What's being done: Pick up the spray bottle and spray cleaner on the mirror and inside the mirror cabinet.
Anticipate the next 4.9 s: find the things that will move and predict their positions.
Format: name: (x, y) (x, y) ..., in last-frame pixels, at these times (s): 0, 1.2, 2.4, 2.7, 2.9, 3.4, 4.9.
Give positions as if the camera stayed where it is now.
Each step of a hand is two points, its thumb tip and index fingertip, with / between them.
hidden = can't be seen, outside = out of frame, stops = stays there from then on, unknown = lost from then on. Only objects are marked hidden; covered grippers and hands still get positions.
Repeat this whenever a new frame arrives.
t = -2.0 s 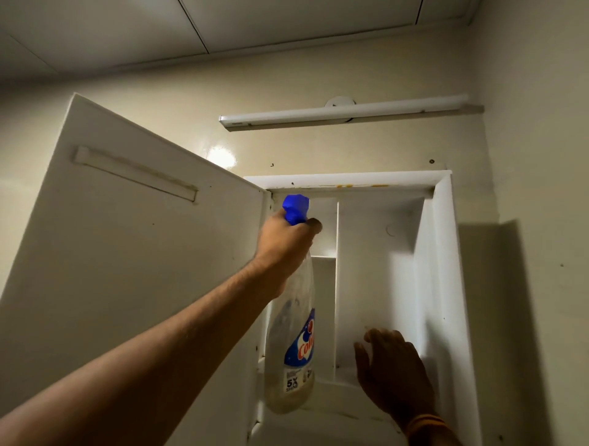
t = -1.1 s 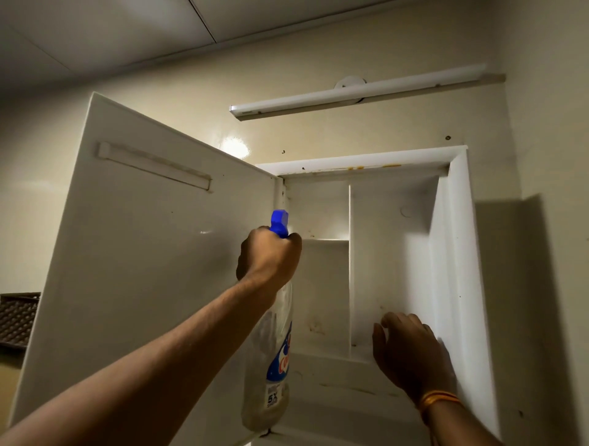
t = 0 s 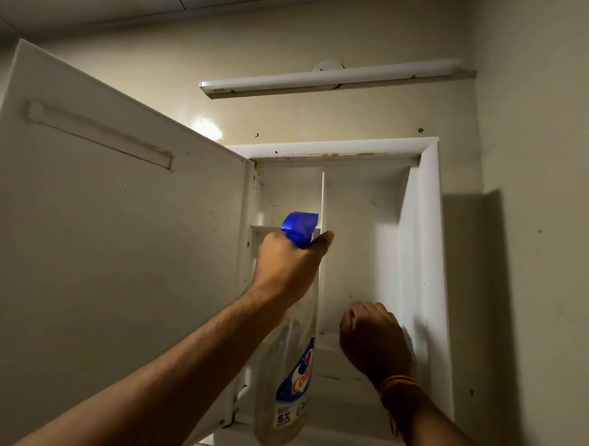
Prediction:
clear spray bottle with blue nozzle: (291, 336) (241, 441) outside outside outside outside outside
left hand: (328, 232)/(314, 250) (276, 327)/(262, 343) (241, 339)/(231, 361) (263, 357)/(249, 375) (254, 357)/(245, 380) (264, 402)/(249, 425) (308, 418)/(293, 443)
right hand: (349, 319)/(351, 330) (343, 298)/(363, 271) (339, 302)/(355, 283) (339, 303)/(355, 284) (339, 302)/(355, 285) (334, 305)/(352, 285) (335, 301)/(349, 289)

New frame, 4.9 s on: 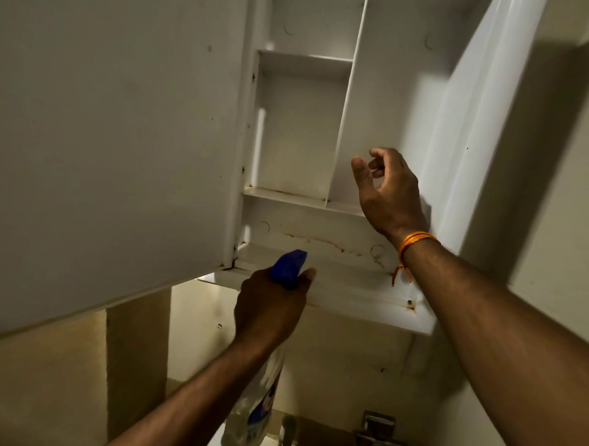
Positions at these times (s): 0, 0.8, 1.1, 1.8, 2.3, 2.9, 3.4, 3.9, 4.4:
clear spray bottle with blue nozzle: (267, 366) (228, 408) (248, 428) (353, 379) (280, 415) (241, 412) (355, 407) (295, 414) (206, 397)
left hand: (310, 267)/(292, 285) (254, 305)/(240, 323) (277, 323)/(260, 336) (390, 353)/(364, 357) (321, 325)/(304, 343) (270, 316)/(258, 329) (410, 326)/(384, 321) (343, 307)/(333, 306) (233, 278)/(224, 296)
right hand: (355, 159)/(371, 153) (353, 164)/(368, 162) (352, 165)/(368, 162) (353, 163)/(368, 161) (351, 163)/(368, 161) (350, 164)/(368, 161) (346, 166)/(364, 159) (344, 166)/(365, 157) (344, 169)/(362, 163)

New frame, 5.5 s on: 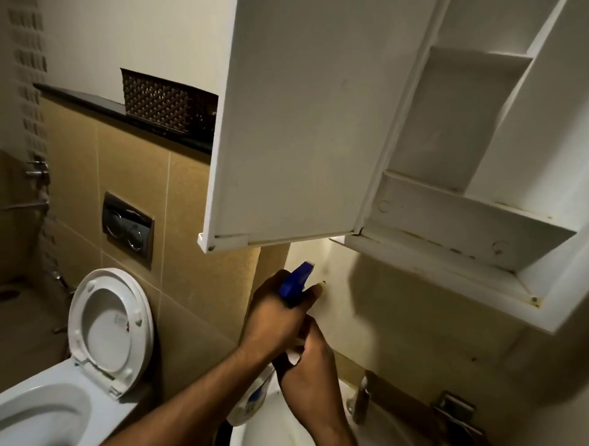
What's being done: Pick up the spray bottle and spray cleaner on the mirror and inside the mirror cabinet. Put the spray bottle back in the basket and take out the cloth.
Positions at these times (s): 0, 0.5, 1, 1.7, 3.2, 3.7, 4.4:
clear spray bottle with blue nozzle: (267, 360) (178, 357) (172, 251) (189, 41) (187, 64) (174, 52) (163, 55)
left hand: (321, 286)/(304, 285) (210, 287)/(197, 301) (130, 217)/(147, 201) (144, 73)/(136, 52) (170, 75)/(159, 57) (164, 51)/(140, 21) (193, 92)/(182, 95)

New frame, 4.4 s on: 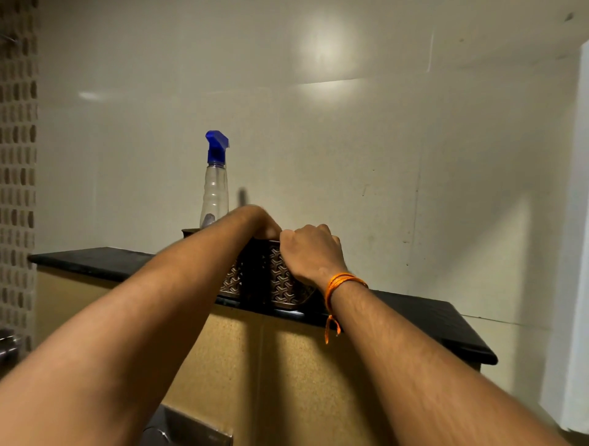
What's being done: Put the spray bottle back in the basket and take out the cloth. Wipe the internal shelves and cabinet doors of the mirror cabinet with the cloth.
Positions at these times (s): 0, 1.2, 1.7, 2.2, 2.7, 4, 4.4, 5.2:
red-brown checked cloth: hidden (303, 189) (342, 432) outside outside outside outside outside
left hand: (277, 242)/(260, 248) (286, 178)/(280, 150) (304, 412)/(322, 377) outside outside outside outside outside
right hand: (293, 228)/(289, 250) (340, 206)/(333, 208) unknown

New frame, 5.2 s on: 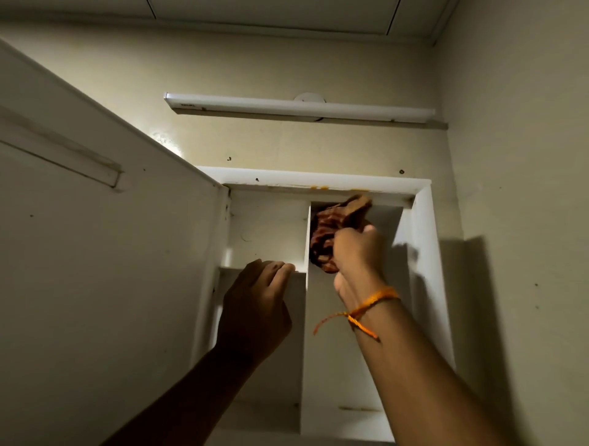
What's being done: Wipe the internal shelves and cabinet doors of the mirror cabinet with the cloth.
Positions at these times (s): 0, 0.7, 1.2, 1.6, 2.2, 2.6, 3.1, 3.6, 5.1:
red-brown checked cloth: (333, 228) (299, 179) (249, 193) (372, 201) (236, 196) (284, 203) (355, 251) (324, 232) (342, 370)
left hand: (270, 298)/(283, 271) (284, 299)/(292, 282) (274, 294)/(285, 279) (276, 299)/(286, 272) (283, 299)/(292, 280) (277, 303)/(285, 271) (284, 302)/(286, 274) (283, 305)/(289, 272) (274, 297)/(284, 271)
right hand: (344, 239)/(339, 221) (301, 185)/(296, 175) (264, 190)/(256, 175) (386, 207)/(387, 188) (247, 180)/(247, 182) (293, 207)/(297, 188) (358, 251)/(368, 235) (330, 232)/(324, 234) (359, 390)/(344, 362)

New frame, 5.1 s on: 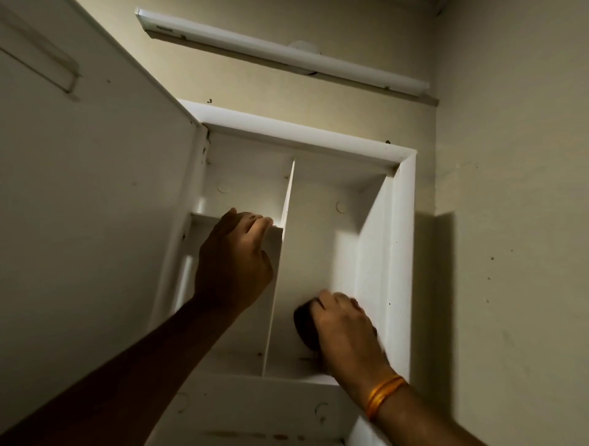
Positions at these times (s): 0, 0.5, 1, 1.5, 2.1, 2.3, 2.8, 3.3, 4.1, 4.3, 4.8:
red-brown checked cloth: (308, 324) (325, 207) (316, 262) (312, 308) (293, 236) (289, 299) (284, 353) (315, 315) (292, 345) (296, 322) (288, 333)
left hand: (248, 249)/(261, 224) (251, 246)/(260, 224) (249, 238)/(260, 221) (247, 244)/(260, 221) (248, 251)/(262, 222) (251, 250)/(263, 222) (240, 366)/(250, 344) (237, 364)/(234, 361) (237, 359)/(237, 369) (236, 360)/(234, 371) (238, 362)/(238, 375)
right hand: (322, 342)/(311, 317) (346, 209)/(338, 199) (333, 276)/(328, 246) (332, 303)/(321, 293) (307, 241)/(301, 238) (299, 297)/(295, 290) (301, 349)/(294, 350) (330, 304)/(321, 297) (315, 344)/(304, 334) (304, 332)/(296, 312) (303, 334)/(302, 344)

